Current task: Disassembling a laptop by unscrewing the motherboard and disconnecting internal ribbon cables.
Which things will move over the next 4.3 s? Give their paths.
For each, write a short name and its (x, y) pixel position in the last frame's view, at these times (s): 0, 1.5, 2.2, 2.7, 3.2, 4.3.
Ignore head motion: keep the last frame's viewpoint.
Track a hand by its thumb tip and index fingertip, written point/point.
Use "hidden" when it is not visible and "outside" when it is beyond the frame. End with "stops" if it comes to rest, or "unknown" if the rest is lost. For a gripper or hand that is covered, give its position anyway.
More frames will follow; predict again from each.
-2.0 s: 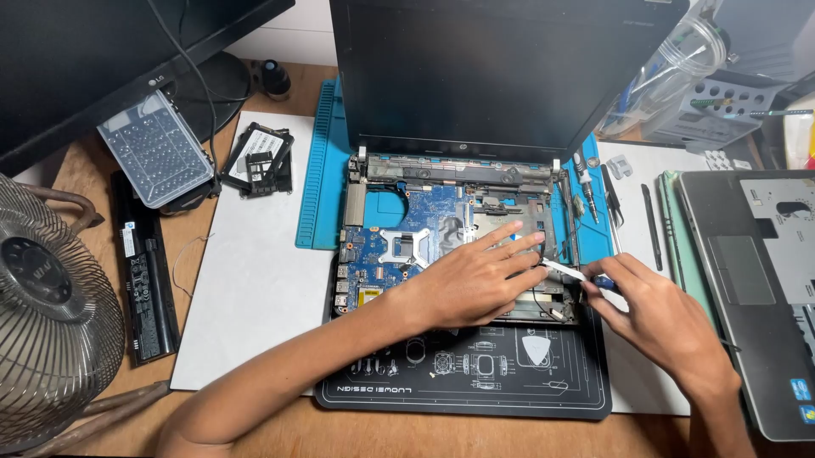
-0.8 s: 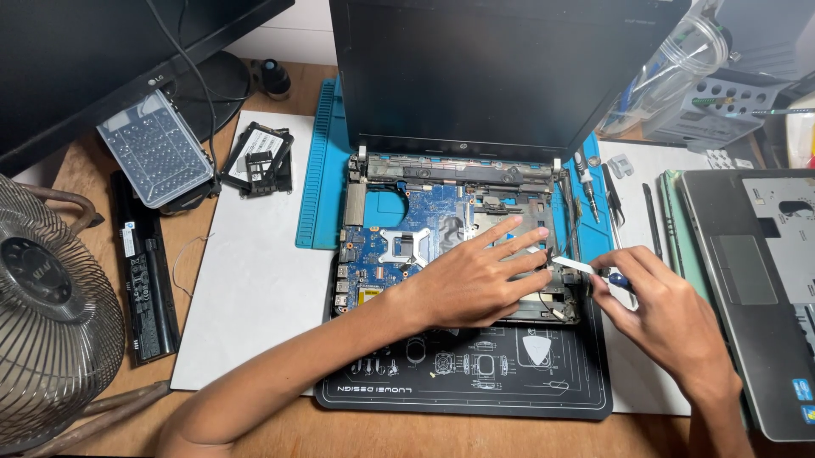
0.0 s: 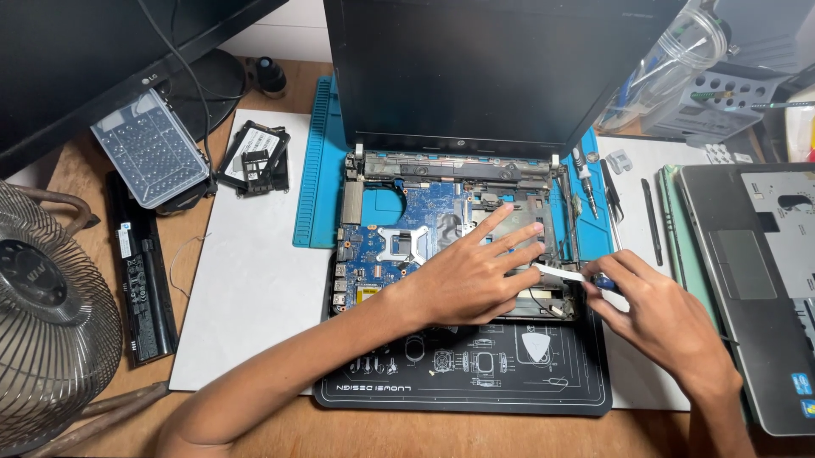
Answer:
white ribbon cable with small USB board: (568, 275) (555, 271) stops
left hand: (519, 298)/(527, 279) (501, 254)/(508, 262) (492, 255)/(502, 265) (493, 254)/(497, 264) (486, 255)/(495, 260) (507, 256)/(522, 260)
right hand: (588, 298)/(592, 282) (574, 294)/(575, 278) (574, 294)/(578, 278) (575, 295)/(579, 279) (574, 296)/(576, 280) (570, 302)/(574, 286)

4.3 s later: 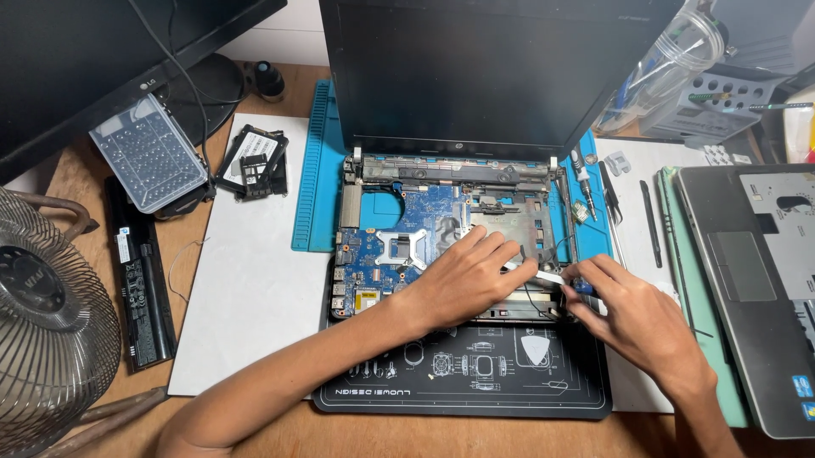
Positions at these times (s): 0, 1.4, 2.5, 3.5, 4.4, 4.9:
white ribbon cable with small USB board: (550, 276) (590, 303) (590, 274) (603, 262) (592, 141) (677, 197)
screwdriver with blue cap: (628, 303) (666, 335) (668, 310) (675, 298) (669, 184) (642, 223)
left hand: (506, 259)/(521, 263) (511, 266)/(525, 268) (490, 278)/(506, 269) (509, 289)/(535, 263) (529, 193)/(558, 176) (561, 244)/(577, 250)
right hand: (570, 304)/(573, 288) (620, 331)/(629, 314) (619, 305)/(623, 294) (625, 289)/(630, 283) (624, 171)/(637, 180) unknown

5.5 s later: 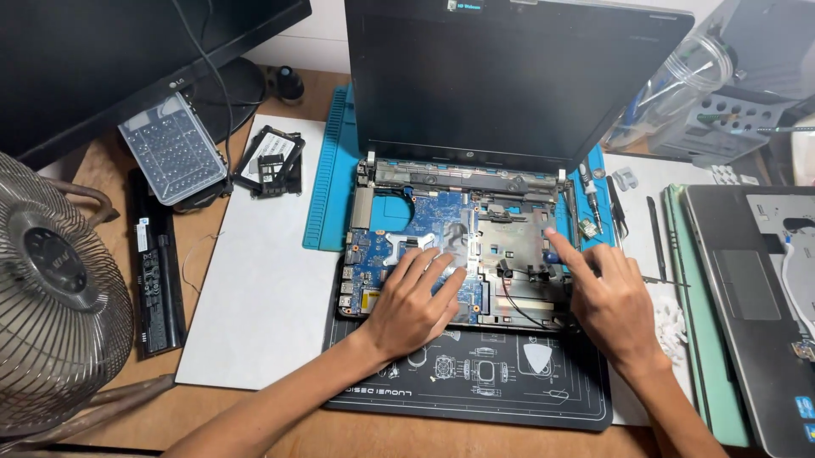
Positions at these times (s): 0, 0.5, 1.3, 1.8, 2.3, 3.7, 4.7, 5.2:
screwdriver with blue cap: (599, 266) (579, 278) (573, 280) stops
right hand: (589, 265)/(554, 233) (537, 281)/(532, 260) (537, 284)/(530, 260) (540, 286)/(530, 256) (539, 287)/(530, 257) (536, 285)/(529, 263) stops

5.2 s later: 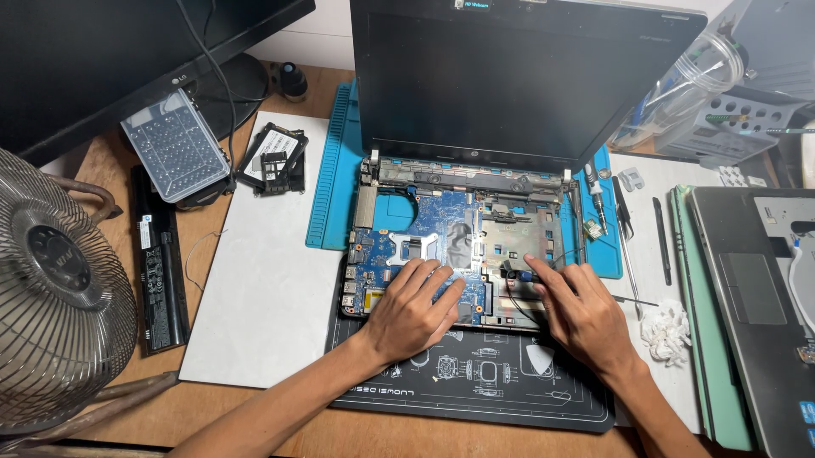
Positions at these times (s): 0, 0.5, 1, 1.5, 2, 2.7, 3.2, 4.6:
screwdriver with blue cap: (576, 288) (597, 269) (609, 268) (566, 265) (528, 239) (542, 233) (539, 218) (516, 248)
left hand: (449, 297)/(459, 285) (451, 292)/(460, 283) (453, 295)/(461, 284) (455, 283)/(462, 275) (471, 243)/(487, 247) (470, 226)/(514, 246) (471, 226)/(518, 247) (465, 243)/(469, 248)
right hand: (539, 287)/(530, 266) (582, 269)/(559, 244) (591, 260)/(578, 240) (560, 265)/(544, 238) (514, 243)/(504, 222) (520, 225)/(516, 213) (520, 211)/(516, 200) (500, 256)/(491, 246)

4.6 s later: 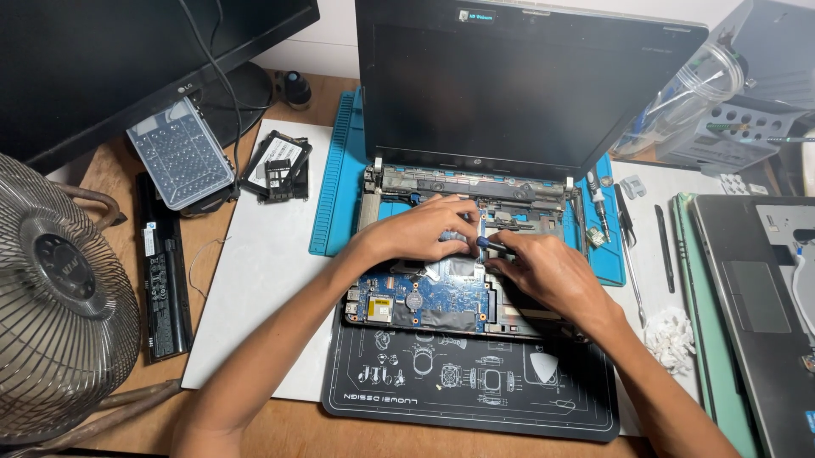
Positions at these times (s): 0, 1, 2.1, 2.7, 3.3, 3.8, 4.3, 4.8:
screwdriver with blue cap: (520, 256) (513, 259) (515, 259) (517, 253) (535, 229) (535, 234) (526, 231) (472, 195)
left hand: (468, 250)/(472, 255) (469, 251)/(470, 255) (462, 254)/(478, 258) (460, 255)/(473, 256) (462, 251)/(477, 257) (380, 166)/(392, 166) (372, 214)/(382, 206) (430, 192)/(432, 198)
right hand: (503, 264)/(494, 253) (498, 266)/(493, 257) (489, 271)/(495, 252) (501, 261)/(502, 245) (522, 230)/(519, 220) (523, 243)/(521, 225) (518, 241)/(516, 220) (469, 202)/(469, 196)

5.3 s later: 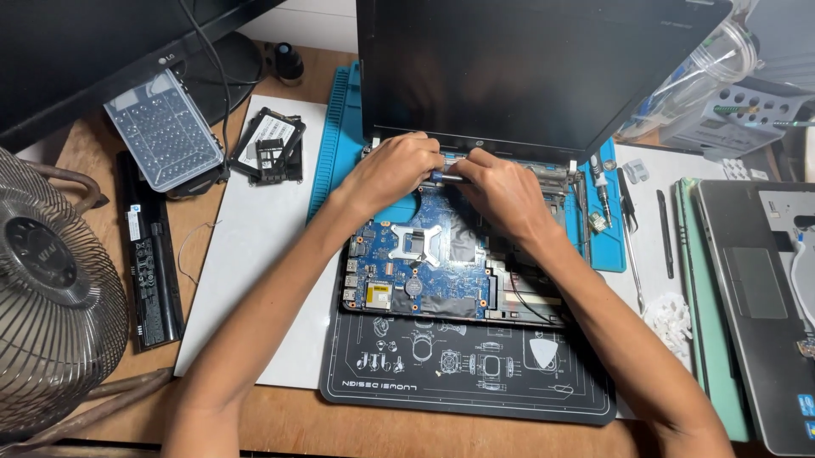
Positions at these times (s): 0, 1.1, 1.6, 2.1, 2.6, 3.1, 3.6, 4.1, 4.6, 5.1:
left hand: (429, 169)/(432, 174) (436, 154)/(430, 168) (440, 153)/(428, 163) (439, 151)/(426, 164) (440, 150)/(429, 164) (433, 157)/(421, 170) (434, 163)/(424, 174) (426, 162)/(426, 176) (425, 165)/(420, 174) (418, 174)/(423, 168)

